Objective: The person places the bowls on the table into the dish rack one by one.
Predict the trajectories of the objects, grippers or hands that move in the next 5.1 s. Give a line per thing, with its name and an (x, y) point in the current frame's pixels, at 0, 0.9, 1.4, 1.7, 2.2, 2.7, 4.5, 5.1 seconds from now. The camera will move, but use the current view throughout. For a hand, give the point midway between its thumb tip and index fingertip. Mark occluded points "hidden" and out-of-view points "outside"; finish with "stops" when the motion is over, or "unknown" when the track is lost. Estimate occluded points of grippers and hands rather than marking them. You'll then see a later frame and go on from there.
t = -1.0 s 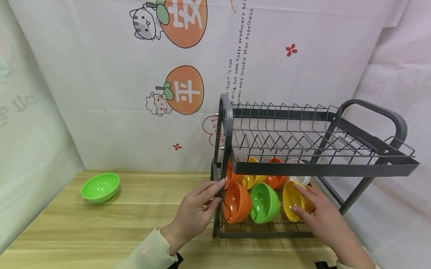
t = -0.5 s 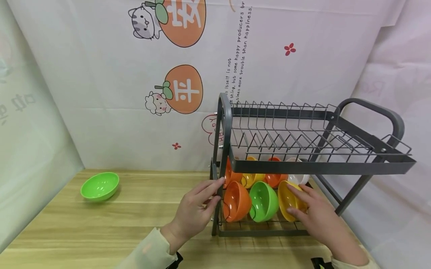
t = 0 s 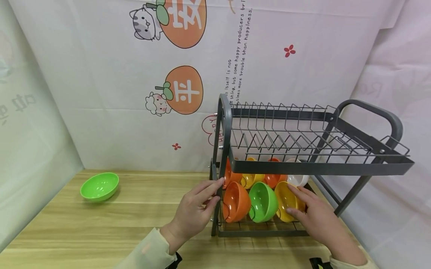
left hand: (226, 189) (226, 189) (226, 190) (226, 190) (226, 195) (217, 199) (90, 170) (82, 188)
right hand: (291, 196) (291, 197) (291, 193) (299, 186) (282, 182) (238, 182) (224, 176) (224, 177)

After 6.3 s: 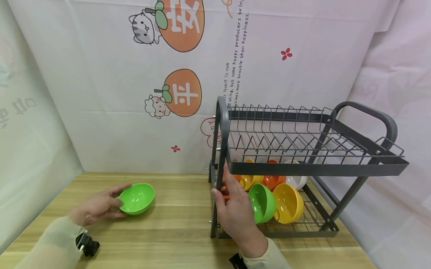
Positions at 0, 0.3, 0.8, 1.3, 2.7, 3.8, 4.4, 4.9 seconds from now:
green plastic bowl: (136, 199) (145, 207) (159, 221) (164, 227) (201, 244) (246, 239) (307, 202) (332, 194)
left hand: (131, 195) (139, 203) (152, 217) (157, 224) (190, 236) (217, 210) (225, 187) (225, 187)
right hand: (222, 178) (222, 178) (222, 179) (222, 179) (231, 216) (264, 218) (327, 195) (333, 191)

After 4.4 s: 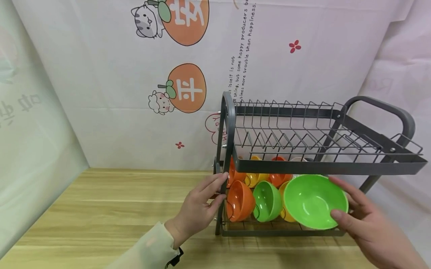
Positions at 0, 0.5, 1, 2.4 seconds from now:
green plastic bowl: (315, 202) (342, 194) (324, 199) (314, 200)
right hand: (337, 195) (343, 190) (318, 200) (318, 199)

